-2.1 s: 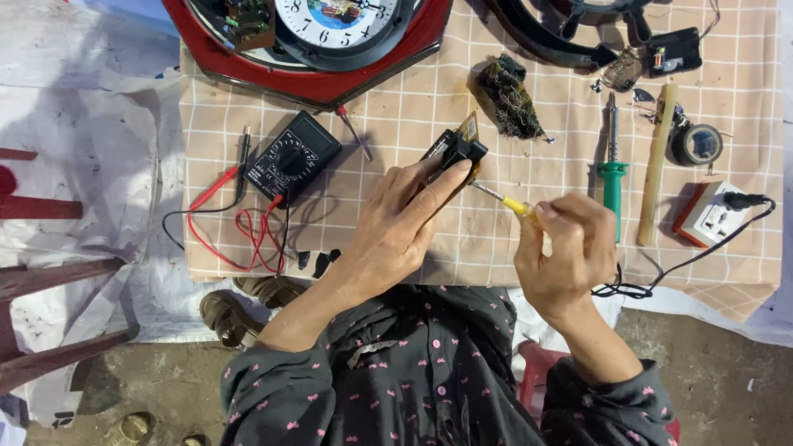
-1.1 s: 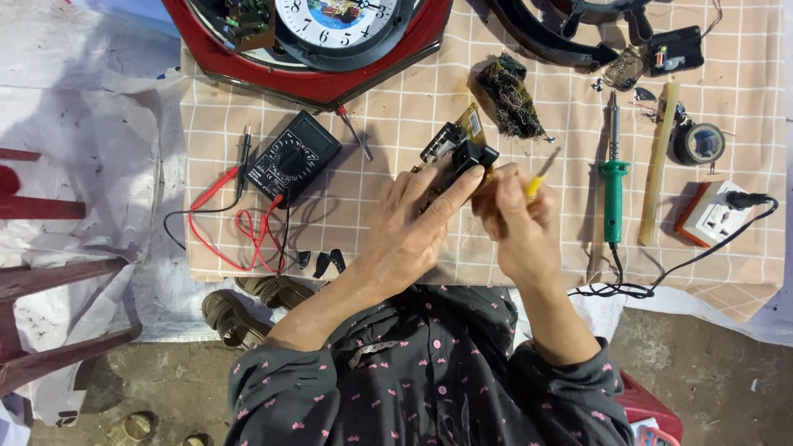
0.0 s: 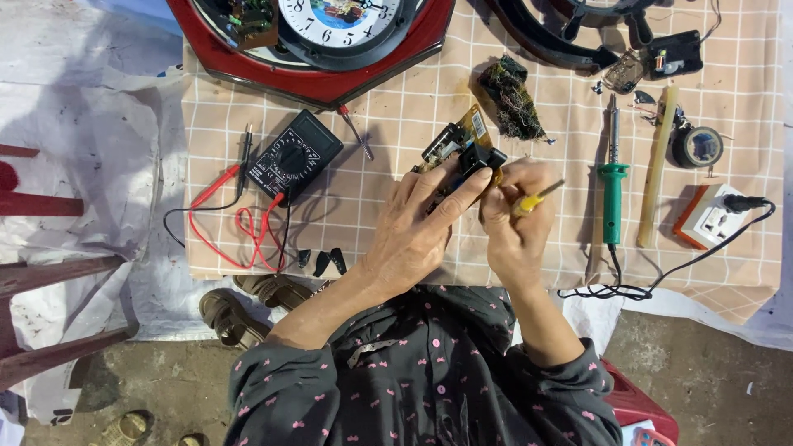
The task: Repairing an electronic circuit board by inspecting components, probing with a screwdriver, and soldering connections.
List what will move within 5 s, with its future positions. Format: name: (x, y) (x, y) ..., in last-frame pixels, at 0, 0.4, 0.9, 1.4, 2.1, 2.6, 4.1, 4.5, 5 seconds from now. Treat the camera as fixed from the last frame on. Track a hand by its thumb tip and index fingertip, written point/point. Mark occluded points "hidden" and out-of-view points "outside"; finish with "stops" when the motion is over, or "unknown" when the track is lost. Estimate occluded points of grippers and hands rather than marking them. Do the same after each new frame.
green and brown circuit board: (460, 149) (447, 143) (443, 145) (422, 156) (422, 159) (426, 165) (387, 194) (410, 178) (426, 181)
yellow-handled screwdriver: (529, 203) (604, 182) (576, 151) (506, 185) (502, 185) (505, 194) (514, 220) (524, 227) (511, 196)
left hand: (442, 205)/(483, 176) (430, 195)/(460, 170) (458, 198)/(498, 187) (452, 201)/(467, 193) (453, 209)/(465, 191) (422, 194)/(446, 198) (410, 259)/(398, 236) (408, 242)/(401, 220) (394, 186)/(415, 194)
right hand: (498, 187)/(501, 182) (574, 167)/(565, 168) (564, 148)/(582, 136) (482, 210)/(489, 171) (478, 194)/(484, 171) (474, 202)/(486, 181) (487, 225)/(482, 221) (501, 224)/(483, 226) (471, 191)/(477, 174)

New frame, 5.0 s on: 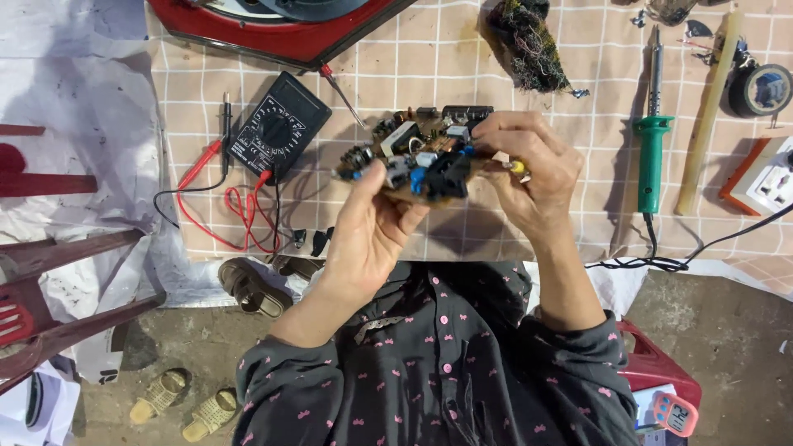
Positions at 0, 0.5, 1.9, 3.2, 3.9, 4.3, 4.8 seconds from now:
green and brown circuit board: (415, 155) (443, 154) (444, 197) (439, 203) stops
yellow-handled screwdriver: (517, 167) (548, 104) (571, 189) (505, 175) (497, 173) (496, 179) (490, 183)
left hand: (377, 163)/(402, 170) (427, 199)/(380, 125) (422, 211)/(435, 134) (429, 217)/(429, 136) (430, 218)/(427, 138) stops
right hand: (469, 163)/(477, 142) (493, 99)/(503, 107) (516, 160)/(513, 149) (510, 184)/(516, 161) (507, 181)/(517, 173) (504, 183)/(517, 178) (500, 191)/(510, 184)

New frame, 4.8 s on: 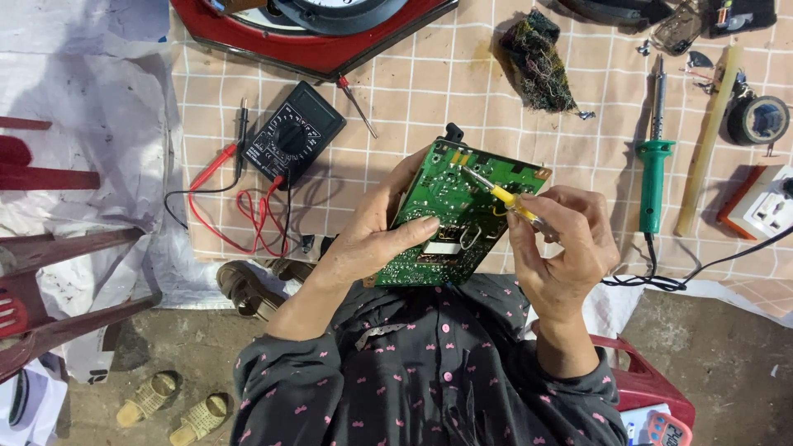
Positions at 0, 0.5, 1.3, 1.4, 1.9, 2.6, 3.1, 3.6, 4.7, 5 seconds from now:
green and brown circuit board: (456, 213) (459, 218) (462, 216) (465, 217) (466, 211) (455, 210) (457, 209) (440, 193) (423, 147) (413, 133)
yellow-handled screwdriver: (503, 195) (503, 203) (509, 215) (508, 215) (509, 214) (577, 181) (573, 189) (590, 189) (542, 170) (543, 173)
left hand: (440, 226)/(440, 145) (434, 222)/(436, 148) (437, 233)/(445, 158) (439, 232)/(445, 157) (439, 230)/(443, 158) (425, 219)/(425, 147) (433, 217)/(428, 142) (409, 199)/(396, 134) (395, 151)/(370, 93) (390, 138)/(363, 81)
right hand: (512, 203)/(523, 196) (513, 210)/(526, 204) (517, 221)/(533, 215) (515, 225)/(535, 216) (514, 220)/(530, 214) (599, 205)/(580, 191) (596, 208)/(582, 192) (606, 209)/(598, 193) (554, 181)/(556, 177) (551, 187)/(556, 179)

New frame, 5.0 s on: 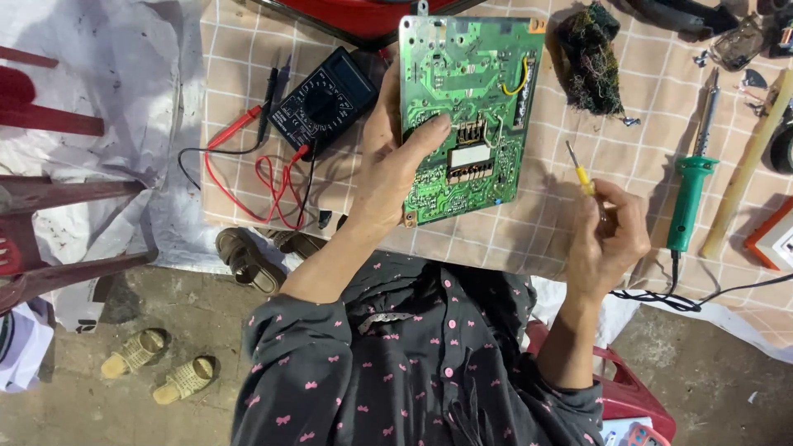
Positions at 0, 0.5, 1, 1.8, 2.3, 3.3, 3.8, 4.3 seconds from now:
green and brown circuit board: (467, 118) (481, 105) (491, 106) (486, 119) (549, 103) (480, 143) (500, 150) (483, 121)
yellow-handled screwdriver: (584, 177) (499, 254) (480, 251) (569, 183) (602, 180) (467, 204) (471, 201) (481, 204)
left hand: (445, 120)/(418, 54) (460, 121)/(414, 46) (472, 130)/(429, 39) (482, 141)/(441, 80) (575, 189)/(545, 125) (421, 165)/(416, 124) (438, 178)/(439, 133) (442, 178)/(446, 137)
right hand: (591, 192)/(596, 185) (507, 271)/(524, 259) (495, 264)/(507, 254) (546, 188)/(550, 206) (568, 186)/(580, 178) (483, 229)/(475, 214) (489, 224)/(478, 211) (502, 225)/(486, 215)

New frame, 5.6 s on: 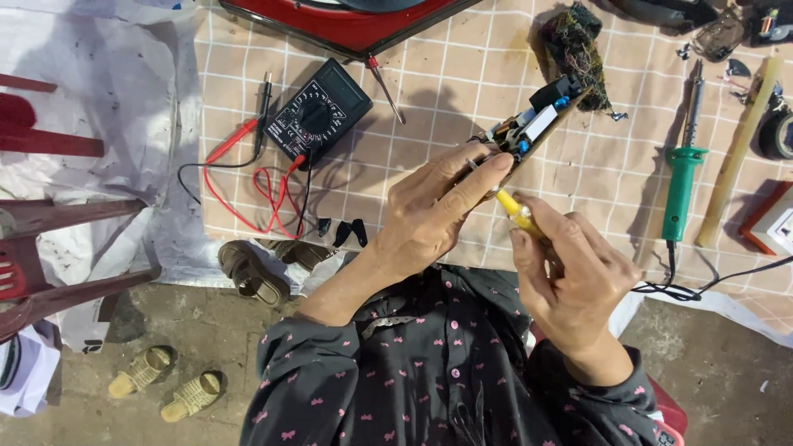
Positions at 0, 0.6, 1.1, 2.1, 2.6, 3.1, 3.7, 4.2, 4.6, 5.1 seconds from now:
green and brown circuit board: (523, 134) (509, 121) (542, 140) (455, 128) (469, 137) (477, 140) (492, 143) (494, 144) (491, 147) (497, 142)
yellow-handled screwdriver: (511, 206) (519, 225) (575, 172) (647, 124) (636, 183) (616, 172) (621, 171) (634, 182) (628, 180) (620, 174)
left hand: (486, 187)/(507, 164) (456, 176)/(459, 148) (466, 186)/(528, 177) (385, 143)/(370, 110) (382, 151)/(359, 119) (419, 149)/(401, 91) (423, 154)/(410, 99) (415, 146)/(410, 99) (421, 147)/(410, 93) (422, 150)/(409, 96)
right hand: (520, 227)/(522, 201) (532, 254)/(538, 239) (520, 198)/(533, 164) (624, 135)/(652, 123) (605, 184)/(592, 181) (568, 179)/(571, 176) (574, 182)/(581, 181) (586, 194)/(585, 190) (580, 192)/(581, 188) (574, 186)/(576, 181)

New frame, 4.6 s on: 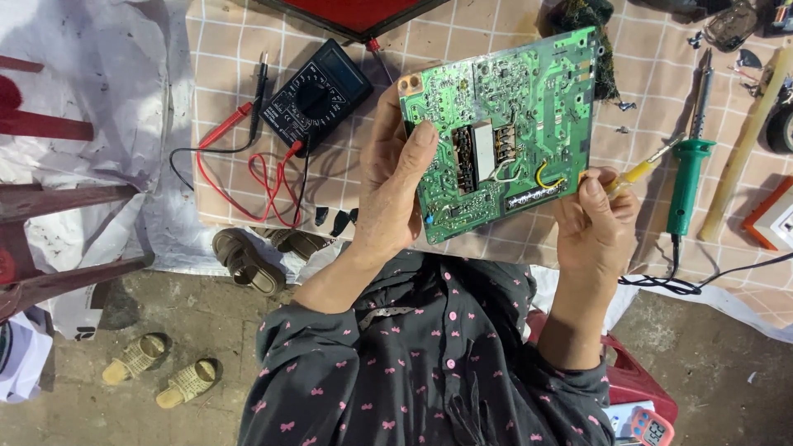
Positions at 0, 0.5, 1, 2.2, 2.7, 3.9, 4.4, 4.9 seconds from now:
green and brown circuit board: (499, 134) (505, 129) (511, 129) (514, 127) (512, 150) (511, 161) (510, 161) (485, 173)
yellow-handled screwdriver: (638, 171) (630, 165) (629, 167) (675, 169) (663, 145) (648, 142) (638, 142) (602, 156)
left hand: (429, 132)/(417, 75) (429, 136)/(416, 78) (435, 135)/(432, 78) (409, 125)/(414, 130) (424, 172)/(416, 194) (436, 195)/(423, 215) (449, 202)/(424, 217) (482, 221)/(448, 181)
right hand: (588, 183)/(588, 179) (582, 177)/(584, 171) (584, 176)/(589, 170) (633, 165)/(627, 165) (618, 150)/(613, 152) (611, 150)/(611, 154) (605, 151)/(605, 153) (572, 161)/(574, 148)

